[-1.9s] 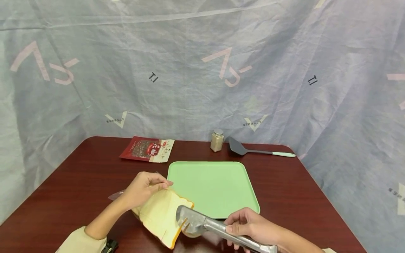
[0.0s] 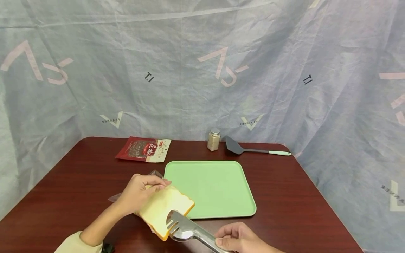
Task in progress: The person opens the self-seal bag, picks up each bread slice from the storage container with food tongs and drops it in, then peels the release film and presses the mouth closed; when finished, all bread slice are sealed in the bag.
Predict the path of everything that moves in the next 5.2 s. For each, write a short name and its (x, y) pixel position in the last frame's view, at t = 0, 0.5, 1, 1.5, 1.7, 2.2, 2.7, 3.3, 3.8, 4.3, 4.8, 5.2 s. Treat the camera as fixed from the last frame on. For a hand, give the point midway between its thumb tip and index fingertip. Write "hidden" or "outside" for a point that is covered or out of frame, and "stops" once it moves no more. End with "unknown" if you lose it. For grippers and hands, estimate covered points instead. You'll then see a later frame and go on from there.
metal food tongs: (208, 240) (210, 240) (220, 223) (222, 211) (222, 210) (222, 211) (220, 211) (220, 211) (219, 211) (220, 210) (216, 209) (209, 207)
clear self-seal bag: (143, 201) (141, 204) (145, 201) (149, 204) (147, 203) (147, 200) (145, 202) (145, 202) (147, 205) (146, 206) (148, 207) (150, 204)
bread slice: (166, 210) (166, 214) (171, 204) (172, 199) (172, 198) (173, 199) (170, 200) (171, 201) (169, 201) (168, 203) (162, 206) (157, 205)
bread slice: (143, 200) (141, 209) (144, 204) (142, 205) (144, 206) (142, 197) (140, 200) (139, 201) (138, 209) (136, 210) stops
left hand: (169, 188) (168, 188) (172, 183) (173, 191) (173, 193) (172, 193) (174, 194) (184, 199) (175, 197) (174, 192) (176, 198) (176, 200)
right hand: (218, 244) (220, 244) (223, 226) (226, 214) (225, 212) (225, 214) (223, 214) (223, 214) (223, 214) (224, 211) (217, 210) (211, 207)

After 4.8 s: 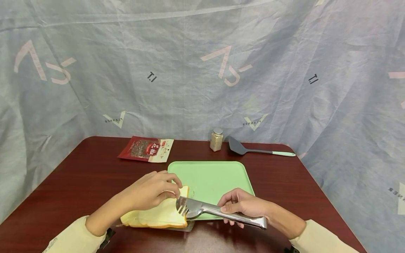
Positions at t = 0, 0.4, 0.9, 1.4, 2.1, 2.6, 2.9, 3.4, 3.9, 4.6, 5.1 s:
metal food tongs: (219, 212) (213, 209) (213, 217) (217, 224) (213, 222) (211, 219) (208, 218) (203, 218) (202, 211) (205, 210) (208, 210)
clear self-seal bag: (151, 209) (153, 206) (156, 204) (157, 204) (156, 204) (155, 202) (154, 201) (155, 201) (157, 201) (159, 203) (159, 204)
bread slice: (165, 208) (160, 206) (166, 200) (170, 205) (163, 204) (163, 202) (159, 201) (154, 201) (154, 201) (155, 203) (155, 204)
bread slice: (137, 214) (138, 212) (140, 211) (143, 211) (141, 202) (140, 196) (139, 193) (139, 193) hidden hidden hidden
left hand: (179, 199) (179, 201) (179, 196) (177, 195) (175, 194) (178, 199) (180, 199) (184, 201) (181, 193) (178, 194) (175, 190)
right hand: (221, 212) (215, 209) (216, 218) (220, 225) (217, 222) (214, 220) (210, 219) (202, 217) (203, 212) (206, 211) (213, 212)

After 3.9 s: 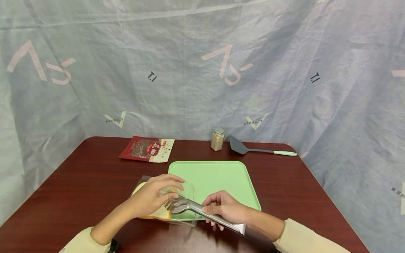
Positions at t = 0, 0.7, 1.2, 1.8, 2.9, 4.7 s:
metal food tongs: (203, 212) (206, 210) (210, 210) (244, 212) (289, 186) (285, 193)
clear self-seal bag: (158, 201) (160, 204) stops
left hand: (183, 194) (180, 194) (177, 191) (175, 193) (175, 195) (187, 185)
right hand: (204, 212) (208, 211) (215, 212) (250, 212) (290, 183) (176, 231)

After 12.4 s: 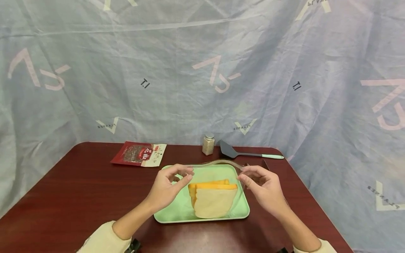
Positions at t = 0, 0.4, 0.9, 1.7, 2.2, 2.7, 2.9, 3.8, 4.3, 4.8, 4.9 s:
clear self-seal bag: (214, 190) (218, 193) (220, 196) (220, 195) (218, 200) stops
bread slice: (215, 202) (219, 202) (222, 208) (218, 211) (217, 215) (218, 215) stops
bread slice: (193, 194) (196, 195) (199, 201) (200, 201) (199, 205) stops
left hand: (194, 174) (193, 173) (196, 174) (193, 173) (195, 181) (195, 183) (195, 183) (196, 179) stops
right hand: (244, 176) (250, 173) (254, 173) (214, 182) (192, 177) (192, 182) (192, 183) (196, 182) (198, 181) stops

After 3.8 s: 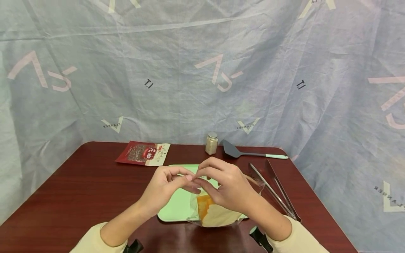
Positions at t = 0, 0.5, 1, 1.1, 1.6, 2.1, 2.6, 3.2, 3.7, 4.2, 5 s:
left hand: (197, 178) (198, 177) (198, 179) (199, 179) (198, 179) (198, 178) (203, 182) (207, 174) (206, 175) (205, 177) (202, 181)
right hand: (197, 181) (199, 180) (200, 180) (201, 181) (200, 182) (203, 172) (209, 168) (211, 166) (204, 174) (203, 176) (207, 178)

